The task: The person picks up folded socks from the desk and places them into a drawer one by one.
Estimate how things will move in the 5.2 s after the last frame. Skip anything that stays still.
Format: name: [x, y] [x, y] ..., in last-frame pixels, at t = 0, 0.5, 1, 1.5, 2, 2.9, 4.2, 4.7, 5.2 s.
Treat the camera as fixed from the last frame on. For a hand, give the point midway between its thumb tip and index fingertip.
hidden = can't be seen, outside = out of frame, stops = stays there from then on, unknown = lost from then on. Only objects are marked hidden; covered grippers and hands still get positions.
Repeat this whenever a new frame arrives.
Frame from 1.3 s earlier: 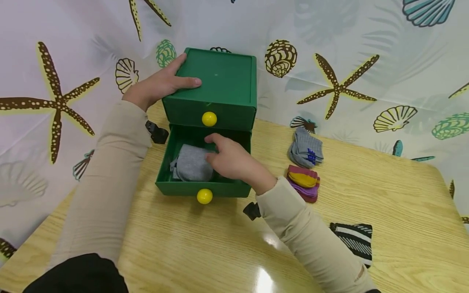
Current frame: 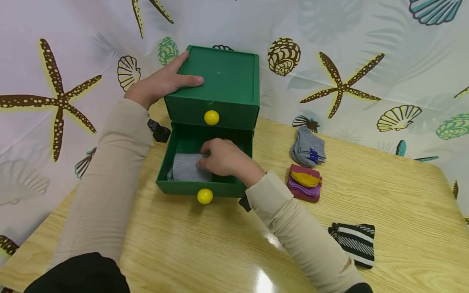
black and white striped folded socks: [355, 243] [355, 243] [355, 243] [355, 243] [355, 243] [353, 248] [309, 222] [256, 158] [226, 171]
right hand: [191, 158] [193, 156] [185, 157] [183, 166] [244, 151] [330, 226] [283, 193] [237, 141] [211, 158]

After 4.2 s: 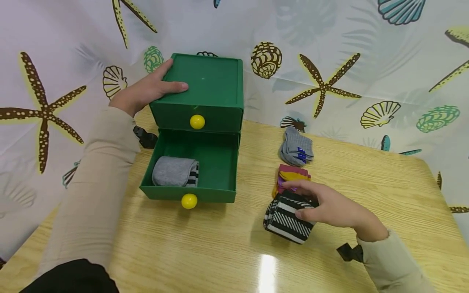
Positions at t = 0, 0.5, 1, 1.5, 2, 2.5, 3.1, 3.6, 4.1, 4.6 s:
black and white striped folded socks: [290, 217] [230, 157] [207, 172] stops
green drawer with yellow knob: [191, 173] [191, 173] [191, 173] [191, 173] [191, 173] [191, 173] [190, 172] [193, 169] [195, 165] [196, 156]
right hand: [271, 192] [223, 143] [199, 161] [201, 167] [201, 157] [192, 204] [180, 196] [180, 186] [184, 178] [185, 166]

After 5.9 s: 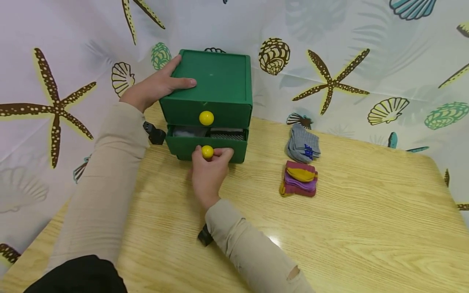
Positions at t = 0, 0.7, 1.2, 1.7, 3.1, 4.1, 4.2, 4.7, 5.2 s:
green drawer with yellow knob: hidden [209, 154] [209, 154] [209, 154] [211, 153] [208, 170] [207, 172] [205, 177] [205, 177]
right hand: [196, 148] [197, 138] [197, 137] [198, 144] [199, 155] [195, 178] [195, 182] [196, 200] [250, 197]

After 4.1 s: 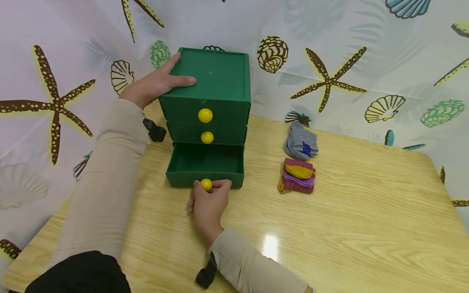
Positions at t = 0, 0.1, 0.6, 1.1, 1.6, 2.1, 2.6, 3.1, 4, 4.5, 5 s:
maroon, purple and yellow folded socks: [298, 176] [298, 176] [298, 176] [298, 176] [297, 176] [295, 179] [290, 169] [251, 158] [187, 175] stops
right hand: [195, 176] [195, 179] [195, 197] [249, 194] [290, 165] [285, 169] [279, 160] [242, 152] [185, 170] [194, 166] [271, 140]

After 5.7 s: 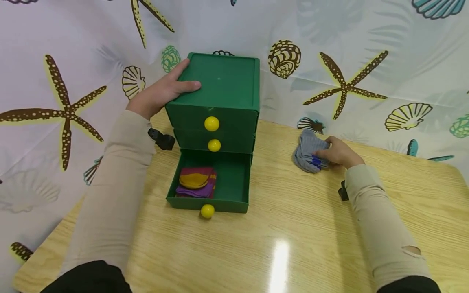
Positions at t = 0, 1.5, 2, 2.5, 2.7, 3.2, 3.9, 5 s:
gray folded socks with blue marking: [311, 152] [279, 183] [227, 177] [223, 178] [225, 178] [221, 178] stops
right hand: [298, 147] [261, 163] [223, 160] [218, 164] [222, 165] [221, 174] [222, 178] [217, 183]

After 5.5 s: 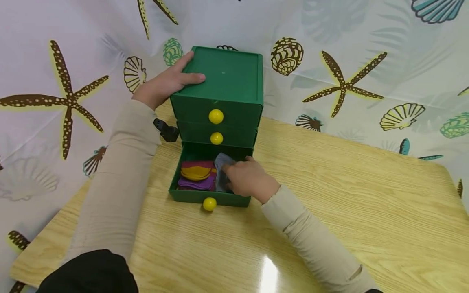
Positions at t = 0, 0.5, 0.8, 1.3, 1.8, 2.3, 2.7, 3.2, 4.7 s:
gray folded socks with blue marking: [224, 172] [221, 172] [221, 173] [234, 174] [234, 174] [234, 174] [234, 174] [234, 174] hidden
green drawer with yellow knob: [212, 177] [212, 177] [212, 177] [212, 177] [212, 176] [215, 171] [215, 167] [216, 164] [218, 152]
right hand: [216, 176] [214, 176] [214, 170] [204, 203] [199, 195] [203, 181] [204, 175] [204, 168] [207, 152]

